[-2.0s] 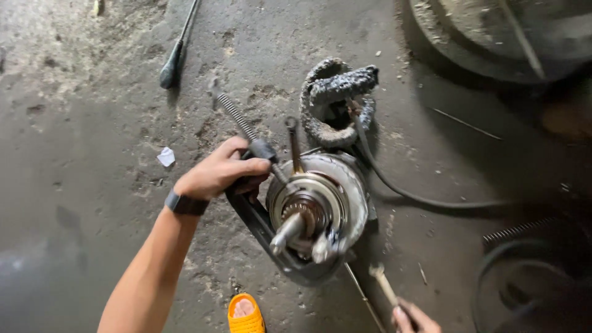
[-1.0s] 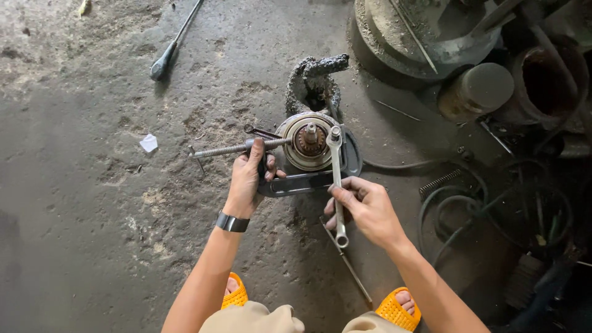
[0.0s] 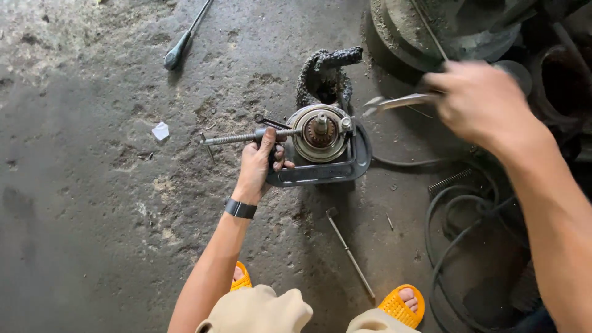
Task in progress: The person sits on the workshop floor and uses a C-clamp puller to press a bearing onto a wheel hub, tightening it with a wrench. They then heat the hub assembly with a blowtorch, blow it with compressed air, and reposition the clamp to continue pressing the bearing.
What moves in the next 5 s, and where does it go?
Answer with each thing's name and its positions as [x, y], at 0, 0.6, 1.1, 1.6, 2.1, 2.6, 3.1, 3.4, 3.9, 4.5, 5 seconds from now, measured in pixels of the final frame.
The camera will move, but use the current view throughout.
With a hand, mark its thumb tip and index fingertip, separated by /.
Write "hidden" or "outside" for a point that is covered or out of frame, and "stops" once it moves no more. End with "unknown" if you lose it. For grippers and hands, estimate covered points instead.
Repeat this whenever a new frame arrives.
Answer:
dark C-clamp: [314, 173] [309, 174] [311, 173] [310, 172] [309, 173] [308, 173] [307, 172] [308, 170] [306, 175] [302, 173] [298, 175]
silver combination wrench: [424, 98] [341, 177] [436, 99] [382, 225] stops
left hand: [269, 129]/[284, 141] [269, 128]/[282, 142] [267, 129]/[280, 141] [266, 128]/[280, 140] [264, 130]/[279, 141] [265, 130]/[279, 141] [264, 129]/[276, 142] [259, 144]/[260, 156] [209, 159]/[211, 156] [196, 144]/[188, 138] [184, 137]/[195, 142]
right hand: [437, 100]/[430, 86] [339, 170]/[336, 178] [447, 110]/[436, 104] [380, 220]/[380, 223] [390, 162]/[397, 152] [337, 136]/[343, 114] [358, 159]/[360, 162] [358, 153]/[354, 164] [360, 154]/[350, 162] [353, 159]/[342, 163] [352, 167]/[341, 166]

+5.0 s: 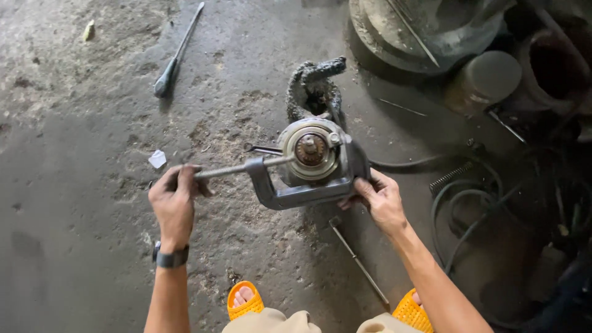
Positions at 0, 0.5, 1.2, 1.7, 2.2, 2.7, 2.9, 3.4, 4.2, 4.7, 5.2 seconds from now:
dark C-clamp: [305, 193] [262, 251] [256, 237] stops
silver combination wrench: [401, 235] [401, 235] [396, 230] [396, 230] [396, 231] [400, 218] [430, 206] [411, 185] [402, 194] [382, 202] [347, 244]
left hand: [189, 169]/[201, 172] [197, 202]/[203, 203] [306, 191]/[267, 139] [274, 212]/[234, 174] [336, 177]/[282, 126] [304, 175]/[287, 110] [283, 183]/[304, 114] [303, 181]/[306, 115] [301, 178]/[311, 114] [304, 177]/[312, 111] [293, 181]/[319, 120]
right hand: [359, 178]/[348, 178] [296, 255]/[296, 262] [393, 241]/[401, 235] unknown

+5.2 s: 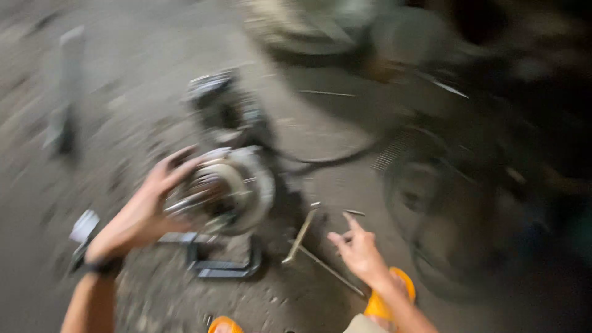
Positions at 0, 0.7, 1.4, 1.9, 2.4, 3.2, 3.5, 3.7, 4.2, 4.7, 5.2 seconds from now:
crankshaft with bearing and gear: [215, 192] [224, 215] stops
blue welding electrode holder: hidden [547, 236] [584, 220] [536, 217] [345, 193] [329, 175] [325, 173] [320, 172] [413, 254] [393, 297] [385, 300]
left hand: [199, 231]/[202, 159] [324, 289]/[323, 277] [380, 315]/[375, 304] [373, 307]/[370, 290] [323, 284]/[319, 272] [307, 287]/[303, 272] [303, 294]/[298, 277] [301, 297]/[298, 281] outside/[339, 310] outside/[402, 317] outside/[404, 326]
right hand: [339, 234]/[347, 221] [534, 263]/[555, 256] [560, 244]/[556, 238] [505, 256]/[489, 250] [330, 217]/[341, 216] [315, 202]/[326, 184] [313, 205]/[324, 176] [311, 202]/[319, 181] [407, 276]/[399, 256] [393, 332]/[397, 304] outside/[390, 307]

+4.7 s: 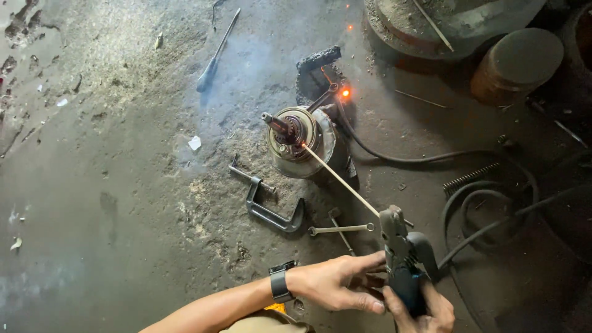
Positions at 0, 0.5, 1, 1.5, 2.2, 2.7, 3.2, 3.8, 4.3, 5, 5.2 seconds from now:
silver combination wrench: [341, 228] [341, 228] [341, 228] [341, 228] [341, 228] [341, 228] [341, 228] [341, 228] [344, 236] [318, 269] [318, 269]
blue welding electrode holder: [401, 266] [394, 267] [393, 265] [395, 265] [406, 253] [472, 247] [412, 189] [441, 207] stops
small thin metal hammer: [346, 242] [346, 242] [346, 242] [346, 242] [346, 242] [346, 242] [346, 242] [346, 242] [346, 242] [353, 273] [329, 249]
left hand: [376, 308]/[401, 257] [378, 300]/[400, 265] [378, 299]/[399, 263] [378, 297]/[400, 263] [382, 302]/[394, 250] outside/[361, 300] [365, 320]/[356, 296] [352, 308]/[353, 284] [319, 240]/[318, 231] [336, 250]/[342, 241] [314, 249]/[317, 240]
right hand: [388, 291]/[403, 272] [380, 289]/[395, 272] [380, 287]/[389, 270] [380, 288]/[391, 273] [405, 271]/[390, 268] [469, 249]/[452, 242] [387, 195]/[388, 206] [447, 193]/[438, 198] [471, 210]/[470, 210] [360, 252]/[361, 246] [345, 254]/[345, 242]

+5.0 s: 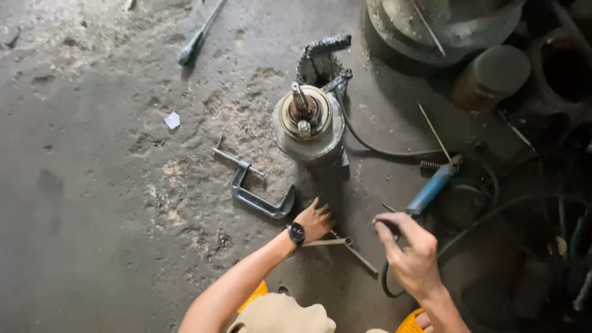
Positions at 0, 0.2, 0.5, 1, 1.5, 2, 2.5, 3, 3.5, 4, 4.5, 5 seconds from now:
blue welding electrode holder: [431, 189] [431, 189] [431, 189] [431, 189] [431, 189] [431, 189] [431, 189] [431, 189] [431, 189] [439, 201] [386, 156] [382, 151]
small thin metal hammer: [350, 248] [338, 225] [364, 200] [376, 175] [359, 176] [340, 178] [331, 179] [337, 179] [336, 204] [337, 260] stops
left hand: [326, 228]/[332, 220] [311, 226]/[313, 218] [315, 234]/[335, 207] [287, 250]/[291, 229] [294, 248]/[299, 229] [296, 247]/[301, 228] [299, 248]/[305, 229] [300, 246]/[305, 228] [297, 247]/[304, 231] [327, 235]/[334, 225] [377, 209]/[369, 178] [372, 206]/[365, 178]
right hand: [379, 226]/[380, 220] [359, 229]/[359, 217] [341, 219]/[340, 203] [345, 190]/[351, 167] [338, 190]/[342, 170] [327, 192]/[329, 186] [324, 193]/[327, 189] [332, 192]/[335, 187] [338, 227]/[354, 206] [441, 204]/[419, 199] [367, 174]/[369, 179] [364, 170]/[370, 176]

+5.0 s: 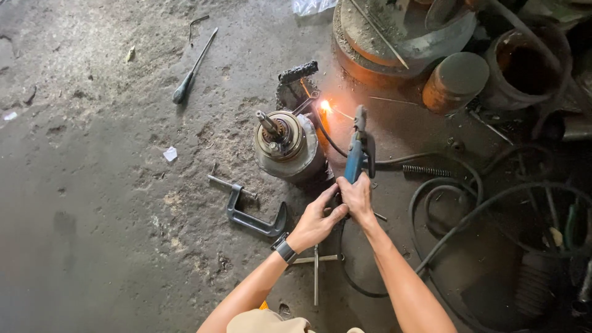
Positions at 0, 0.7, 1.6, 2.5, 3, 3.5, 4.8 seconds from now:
blue welding electrode holder: [355, 157] [358, 164] [406, 210] [378, 252] stops
left hand: [347, 209]/[340, 184] [343, 210]/[338, 185] [352, 256]/[354, 220] [373, 279]/[381, 263] stops
right hand: [342, 177]/[349, 183] [339, 178]/[346, 177] [379, 234]/[381, 235] [368, 286]/[375, 269] [367, 285]/[376, 269] [370, 284]/[383, 249] [366, 287]/[374, 277]

